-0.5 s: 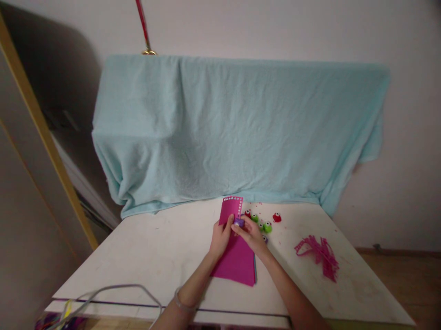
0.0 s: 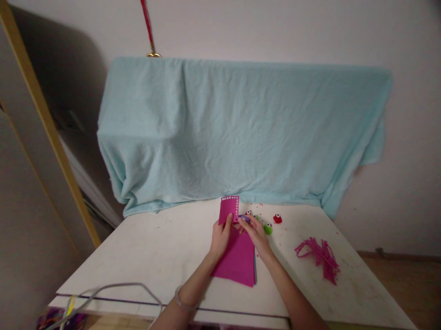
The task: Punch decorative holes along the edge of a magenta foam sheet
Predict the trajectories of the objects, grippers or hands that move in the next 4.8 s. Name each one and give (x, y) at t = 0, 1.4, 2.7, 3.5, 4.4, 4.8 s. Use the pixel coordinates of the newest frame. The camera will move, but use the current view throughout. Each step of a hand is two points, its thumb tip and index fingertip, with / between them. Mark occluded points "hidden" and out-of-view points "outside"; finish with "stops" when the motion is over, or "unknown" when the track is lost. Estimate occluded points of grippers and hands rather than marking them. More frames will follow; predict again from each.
small magenta foam sheet with punched edges: (229, 208) (233, 210) (232, 210) (234, 211) (234, 211) (239, 210)
purple craft punch: (245, 220) (251, 214) (252, 214) (254, 214) (257, 214) (261, 212)
right hand: (241, 220)/(240, 221) (257, 210)/(244, 214) (258, 210)/(245, 215) (258, 209)/(247, 214) (262, 209)/(250, 213) (267, 208)/(255, 211)

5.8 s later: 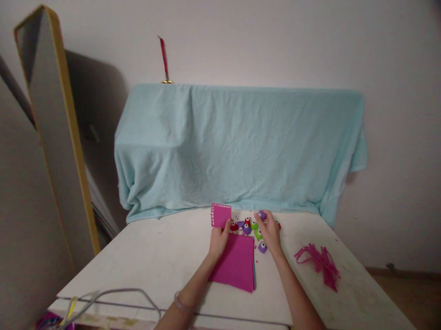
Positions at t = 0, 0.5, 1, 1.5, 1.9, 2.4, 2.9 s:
small magenta foam sheet with punched edges: (221, 215) (230, 215) (227, 215) (227, 216) (231, 217) stops
purple craft punch: (262, 215) (255, 223) (254, 228) (252, 230) stops
right hand: (258, 216)/(260, 214) (251, 223)/(253, 221) (250, 229)/(252, 225) (247, 231)/(247, 227) stops

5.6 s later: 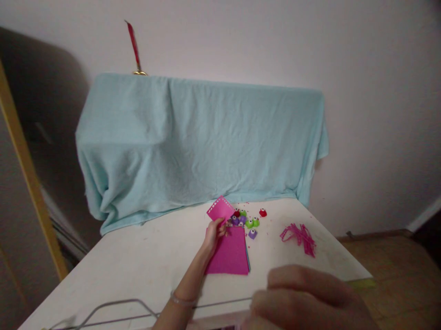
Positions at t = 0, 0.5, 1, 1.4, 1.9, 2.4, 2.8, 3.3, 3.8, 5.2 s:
small magenta foam sheet with punched edges: (220, 211) (220, 210) (194, 212) (198, 210) (211, 208) (215, 208) (215, 208) (216, 209) (216, 208) (218, 211)
green craft punch: (256, 223) (256, 223) (256, 223) (256, 223) (256, 223) (256, 223) (256, 223) (256, 223) (256, 223) (246, 203)
left hand: (225, 218)/(224, 226) (223, 217)/(224, 224) (202, 214)/(205, 219) (205, 213)/(206, 219) (216, 214)/(215, 222) (219, 214)/(221, 222) (219, 214)/(218, 224) (219, 214)/(220, 223) (219, 214)/(222, 223) (223, 213)/(227, 227)

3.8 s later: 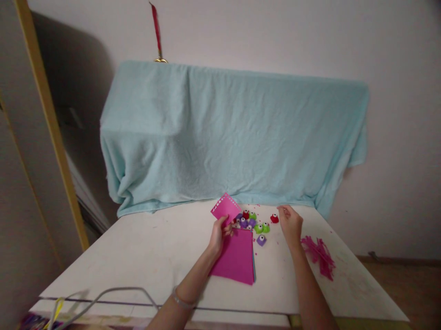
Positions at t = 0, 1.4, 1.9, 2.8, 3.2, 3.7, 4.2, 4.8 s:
small magenta foam sheet with punched edges: (225, 208) (228, 211) (229, 212) (231, 213) (231, 213) (235, 215) stops
green craft punch: (266, 228) (258, 208) (249, 213) (245, 216) (245, 217) (244, 218) (246, 216) (247, 217)
left hand: (228, 215)/(230, 225) (233, 215)/(235, 230) (236, 216)/(238, 222) (238, 219)/(236, 233) (238, 219)/(236, 230) (239, 222)/(239, 225) stops
right hand: (281, 208)/(279, 211) (258, 211)/(257, 207) (247, 219)/(250, 210) (244, 222)/(246, 212) (243, 223)/(245, 214) (242, 224)/(246, 216) (245, 222)/(247, 213) (244, 222)/(245, 217)

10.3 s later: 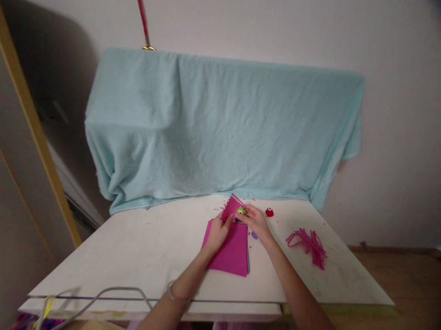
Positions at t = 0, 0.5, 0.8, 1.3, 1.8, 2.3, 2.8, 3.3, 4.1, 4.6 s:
left hand: (232, 215)/(233, 218) (233, 216)/(234, 218) (232, 215)/(234, 217) (232, 218)/(235, 218) (232, 219)/(235, 218) (236, 218)/(236, 219) (242, 221)/(240, 213) (240, 220)/(239, 212) (241, 220)/(240, 211) (232, 213)/(234, 207)

